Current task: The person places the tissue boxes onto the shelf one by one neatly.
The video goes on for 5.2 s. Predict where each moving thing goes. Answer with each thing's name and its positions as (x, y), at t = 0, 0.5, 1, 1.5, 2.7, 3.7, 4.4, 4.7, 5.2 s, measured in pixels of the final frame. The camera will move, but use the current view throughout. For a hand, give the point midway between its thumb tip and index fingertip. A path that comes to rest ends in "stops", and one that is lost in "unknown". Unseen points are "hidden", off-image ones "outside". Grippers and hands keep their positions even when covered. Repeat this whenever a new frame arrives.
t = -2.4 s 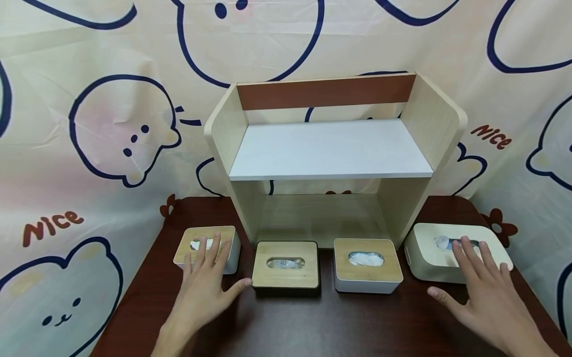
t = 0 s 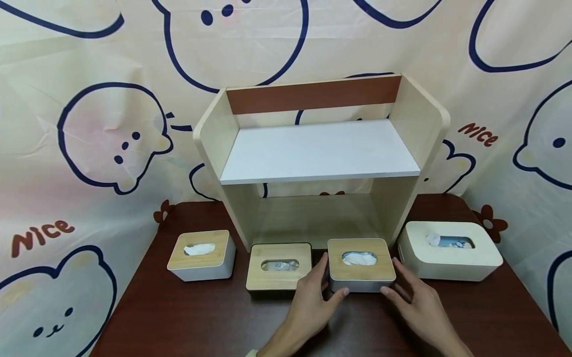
white tissue box with bamboo lid: (361, 265) (361, 265) (361, 265) (363, 260) (358, 237) (354, 222) stops
left hand: (331, 269) (331, 271) (332, 270) (332, 265) (331, 242) (327, 225) stops
right hand: (382, 272) (380, 271) (382, 270) (383, 265) (376, 241) (372, 226) stops

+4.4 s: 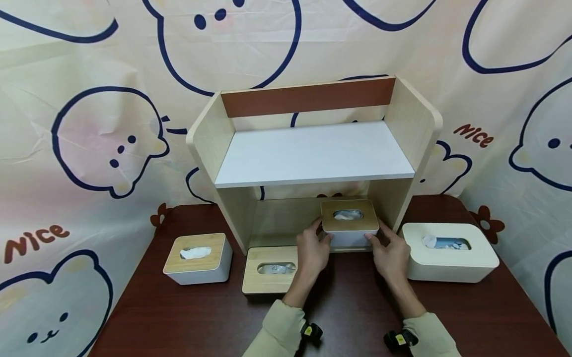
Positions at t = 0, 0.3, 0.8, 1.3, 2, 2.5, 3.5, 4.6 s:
left hand: (322, 224) (322, 224) (323, 225) (321, 224) (301, 233) (277, 243) (246, 262) (246, 281)
right hand: (367, 226) (367, 226) (367, 227) (368, 225) (354, 234) (331, 249) (303, 271) (298, 279)

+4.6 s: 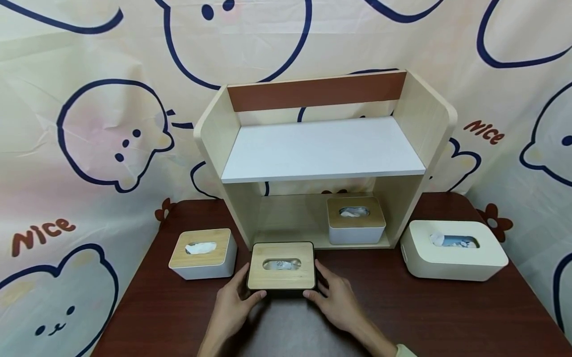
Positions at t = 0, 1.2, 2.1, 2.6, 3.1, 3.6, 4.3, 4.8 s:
black tissue box with bamboo lid: (282, 269) (286, 257) (288, 244) (288, 234) (287, 228) stops
left hand: (252, 277) (253, 266) (256, 250) (255, 241) (257, 235) (259, 232) stops
right hand: (304, 275) (308, 262) (311, 249) (310, 237) (308, 231) stops

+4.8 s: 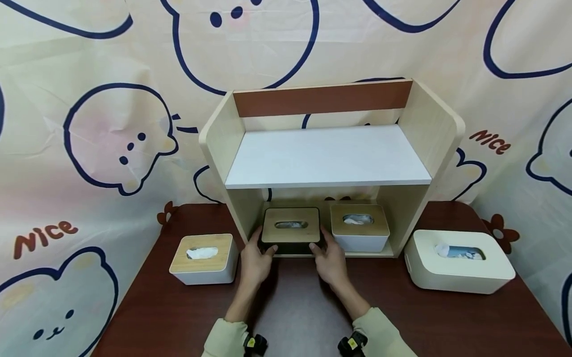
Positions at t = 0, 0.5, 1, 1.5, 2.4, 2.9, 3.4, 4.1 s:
left hand: (263, 235) (263, 235) (262, 243) (254, 258) (218, 285) (179, 284) (163, 276) (176, 268)
right hand: (311, 234) (311, 238) (312, 249) (300, 259) (264, 273) (247, 271) (234, 274) (220, 272)

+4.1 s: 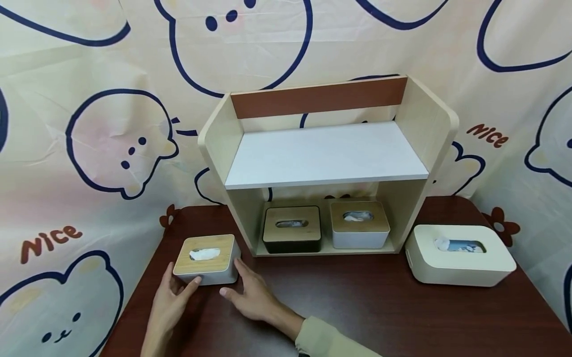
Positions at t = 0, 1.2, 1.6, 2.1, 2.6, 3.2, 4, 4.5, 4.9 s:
white tissue box with bamboo lid: (207, 260) (219, 275) (230, 277) (244, 273) (262, 265) (286, 256) (285, 243) (276, 230) (272, 222)
left hand: (179, 269) (187, 292) (196, 293) (211, 287) (230, 276) (253, 264) (249, 252) (239, 241) (233, 232)
right hand: (223, 272) (240, 269) (251, 271) (266, 268) (284, 264) (307, 259) (310, 249) (304, 237) (302, 228)

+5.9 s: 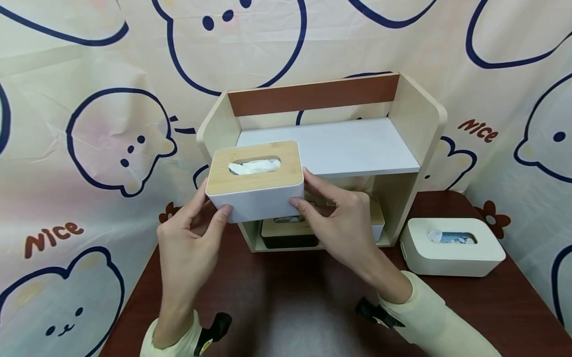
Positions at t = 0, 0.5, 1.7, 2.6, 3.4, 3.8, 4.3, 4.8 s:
white tissue box with bamboo lid: (256, 181) (258, 157) (262, 139) stops
left hand: (214, 190) (219, 163) (228, 141) (222, 168) (284, 222) (311, 231) (332, 239) (351, 241)
right hand: (290, 185) (289, 158) (287, 137) (300, 162) (341, 219) (359, 234) (379, 248) (408, 257)

